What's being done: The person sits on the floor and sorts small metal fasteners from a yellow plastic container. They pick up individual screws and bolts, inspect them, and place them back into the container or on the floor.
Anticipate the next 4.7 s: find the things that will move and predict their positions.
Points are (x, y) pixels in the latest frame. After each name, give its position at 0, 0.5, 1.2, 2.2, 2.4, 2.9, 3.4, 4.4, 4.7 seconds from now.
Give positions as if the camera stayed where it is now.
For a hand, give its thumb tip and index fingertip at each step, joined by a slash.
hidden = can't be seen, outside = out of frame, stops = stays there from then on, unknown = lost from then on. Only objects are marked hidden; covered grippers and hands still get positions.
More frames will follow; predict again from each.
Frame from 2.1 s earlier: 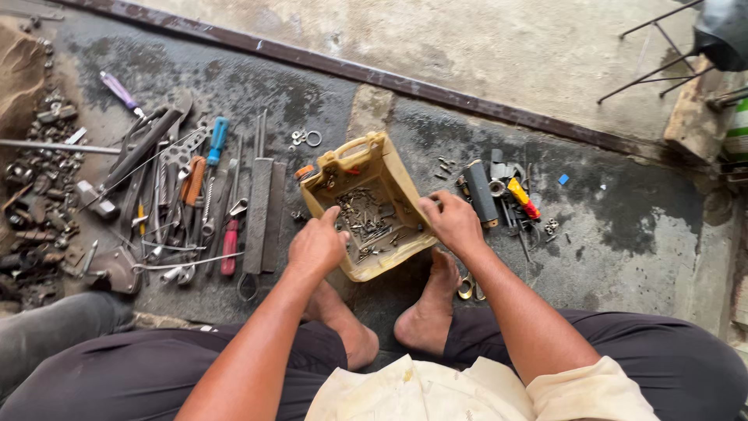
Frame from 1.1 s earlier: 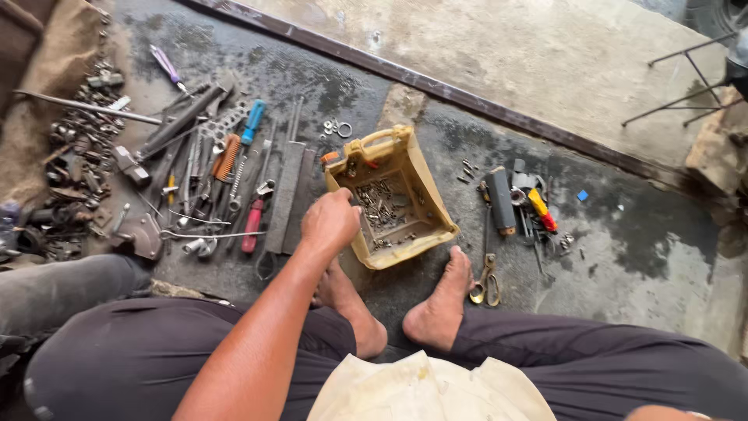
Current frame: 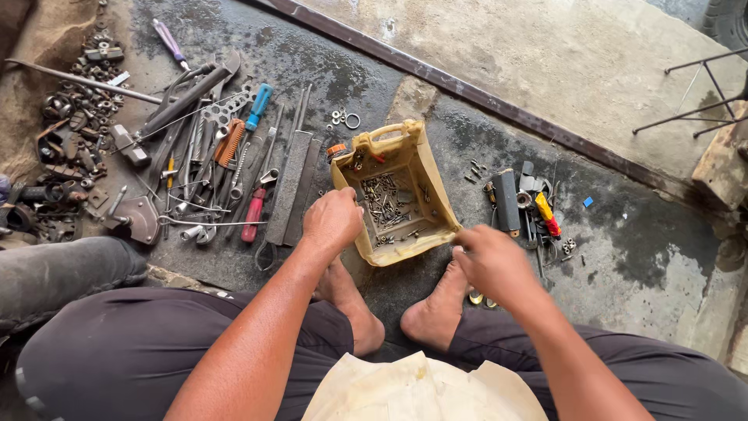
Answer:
small metal screw fitting: hidden hidden (410, 207) (417, 201) (417, 205) (415, 203) (421, 227) (439, 232) (438, 231)
left hand: (359, 211)/(350, 203) (358, 211)/(351, 207) (405, 210)/(408, 198) (408, 192)/(410, 190) (410, 203)/(409, 207) (413, 199)/(421, 228) (424, 227)/(416, 229) (437, 233)/(440, 231) (436, 231)/(438, 228)
right hand: (441, 270)/(439, 259) (395, 224)/(389, 221) (417, 210)/(427, 173) (423, 209)/(427, 194) (424, 210)/(425, 204) (474, 201)/(473, 203) (476, 229)/(486, 218) (474, 211)/(472, 206) (464, 217)/(459, 213)

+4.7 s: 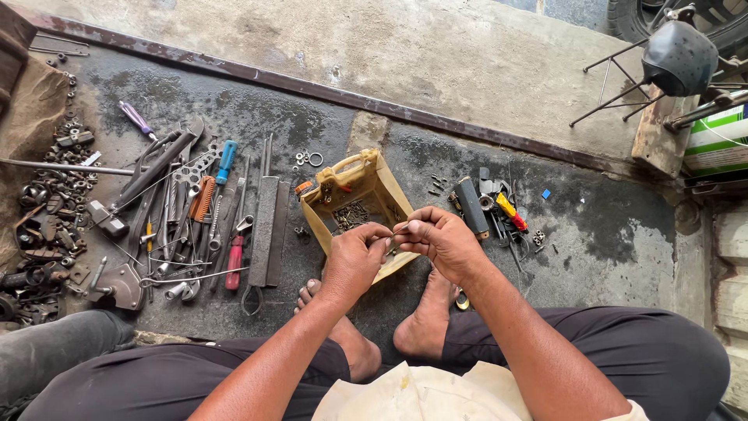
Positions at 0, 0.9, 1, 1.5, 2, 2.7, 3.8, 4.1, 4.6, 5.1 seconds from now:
small metal screw fitting: (389, 240) (375, 247) (372, 242) (371, 243) (366, 243) (360, 245) hidden hidden hidden hidden
thin metal wire: (394, 235) (382, 246) (376, 239) (373, 240) (373, 240) (371, 239) (307, 235) (247, 168) (256, 167) hidden
left hand: (387, 240)/(389, 237) (374, 245)/(373, 244) (371, 245)/(369, 244) (370, 245)/(368, 244) (315, 265)/(315, 266) (359, 248)/(358, 246) (294, 240)/(295, 241) (293, 254)/(294, 256) (285, 245)/(287, 248) (287, 246)/(290, 248)
right hand: (413, 223)/(409, 220) (387, 230)/(396, 253) (383, 232)/(392, 244) (376, 233)/(386, 248) (423, 208)/(427, 207) (390, 226)/(385, 218) (306, 199)/(318, 202) (255, 181)/(257, 176) (255, 181)/(257, 182) (261, 182)/(264, 182)

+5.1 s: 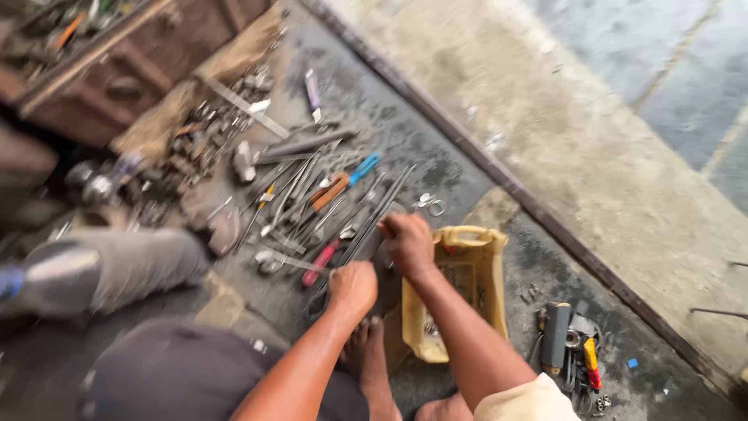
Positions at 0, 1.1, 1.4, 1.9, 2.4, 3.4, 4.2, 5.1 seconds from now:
brass-handled scissors: outside outside outside outside outside outside (517, 403) (553, 409)
small metal screw fitting: hidden (435, 295) (484, 308) (432, 253) (425, 253) (455, 301) (507, 338) (530, 336)
left hand: (363, 280)/(364, 282) (428, 300)/(416, 290) (485, 309)/(480, 320) (430, 256)/(420, 255) (422, 255)/(424, 255) (457, 305)/(456, 297) (504, 341)/(497, 341) (531, 339)/(527, 330)
right hand: (387, 220)/(390, 222) (480, 311)/(477, 319) (495, 309)/(492, 318) (453, 292)/(456, 289) (440, 277)/(444, 268) (462, 296)/(458, 291) outside/(514, 417) outside/(497, 395)

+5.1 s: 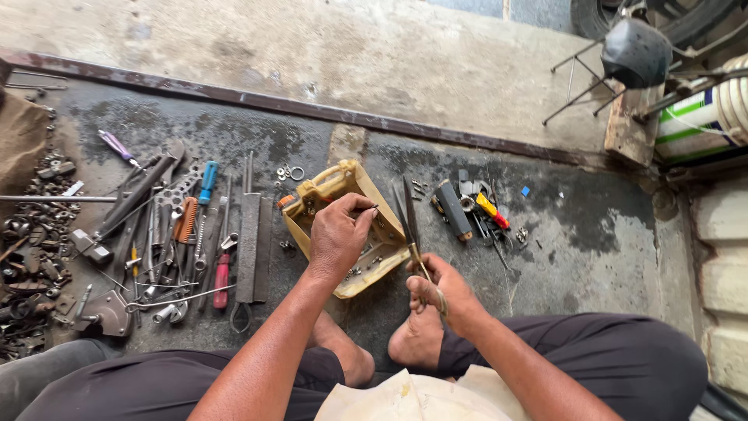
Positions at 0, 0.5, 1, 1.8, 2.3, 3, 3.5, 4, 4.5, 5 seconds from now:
brass-handled scissors: (414, 246) (395, 241) (418, 247) (485, 282) (479, 277) stops
small metal screw fitting: (374, 209) (373, 201) (376, 199) (379, 218) (328, 204) (312, 221) (307, 222) (306, 221) (314, 224) (318, 226)
left hand: (374, 211)/(371, 207) (372, 200)/(371, 196) (374, 199)/(373, 197) (378, 219)/(375, 222) (325, 206)/(324, 211) (309, 220)/(308, 227) (303, 220)/(306, 226) (304, 222)/(306, 228) (311, 225)/(314, 230) (315, 225)/(318, 231)
right hand: (405, 283)/(406, 270) (377, 280)/(393, 245) (397, 262)/(415, 244) (499, 321)/(505, 292) (425, 266)/(427, 253) (416, 212)/(421, 207) (366, 221)/(362, 215) (346, 233)/(346, 229) (358, 209)/(351, 210) (349, 227)/(343, 222)

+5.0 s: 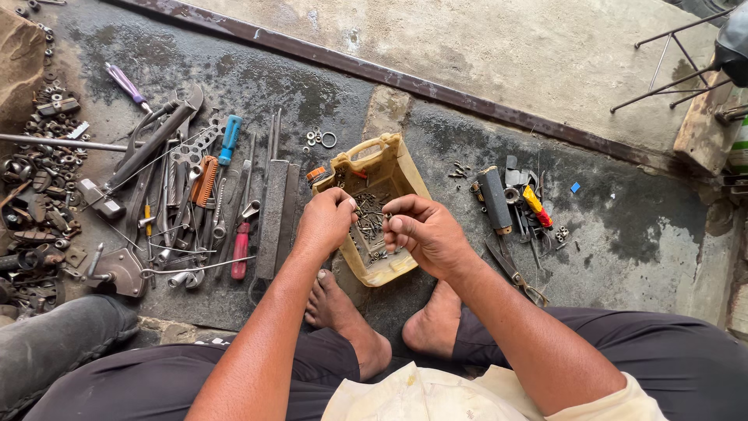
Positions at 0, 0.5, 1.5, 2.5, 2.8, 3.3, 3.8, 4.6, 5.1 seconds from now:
small metal screw fitting: (353, 202) (356, 208) (375, 216) (367, 207) (371, 203) (391, 194) (432, 207) (443, 221) (447, 231)
small dark metal key tool: hidden hidden hidden (485, 143) (484, 144) (468, 165) (440, 204) (452, 220) hidden
left hand: (350, 202)/(352, 207) (354, 209)/(352, 213) (365, 214)/(376, 208) (366, 207)/(366, 202) (368, 203)/(366, 204) (386, 192)/(389, 192) (422, 202)/(425, 207) (438, 215)/(439, 221) (445, 229)/(448, 240)
right hand: (396, 219)/(388, 209) (449, 184)/(449, 177) (425, 178)/(423, 177) (485, 142)/(488, 141) (484, 142)/(487, 142) (426, 184)/(422, 177) (450, 206)/(443, 199) (460, 223)/(454, 215) (454, 240)/(453, 232)

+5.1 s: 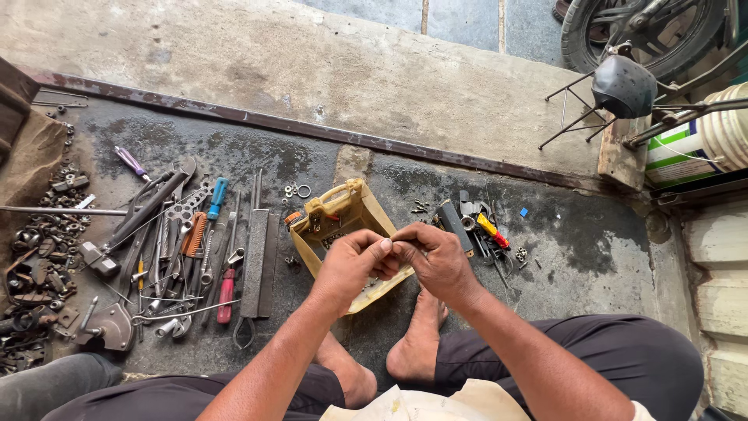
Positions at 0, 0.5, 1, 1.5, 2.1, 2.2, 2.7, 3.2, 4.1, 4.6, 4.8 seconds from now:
small metal screw fitting: (390, 242) (404, 260) (418, 269) (415, 287) (409, 273) (409, 275) (407, 276) (411, 301) hidden hidden hidden
small dark metal key tool: hidden hidden hidden hidden (422, 269) (419, 274) (407, 303) hidden hidden hidden hidden
left hand: (389, 241)/(394, 251) (403, 265)/(397, 268) (401, 286)/(412, 270) (412, 294)/(407, 296) (399, 284)/(397, 284) (403, 282)/(397, 282) (403, 278)/(397, 305) (410, 304)/(399, 311) (347, 302)/(337, 305) (312, 263)/(306, 259) (281, 247)/(266, 237)
right hand: (395, 246)/(394, 241) (418, 268)/(416, 253) (422, 270)/(425, 288) (427, 296)/(425, 282) (435, 274)/(424, 276) (432, 277)/(422, 260) (425, 287)/(415, 267) (418, 312)/(427, 309) (417, 221)/(419, 221) (347, 249)/(344, 248) (347, 244)/(343, 241)

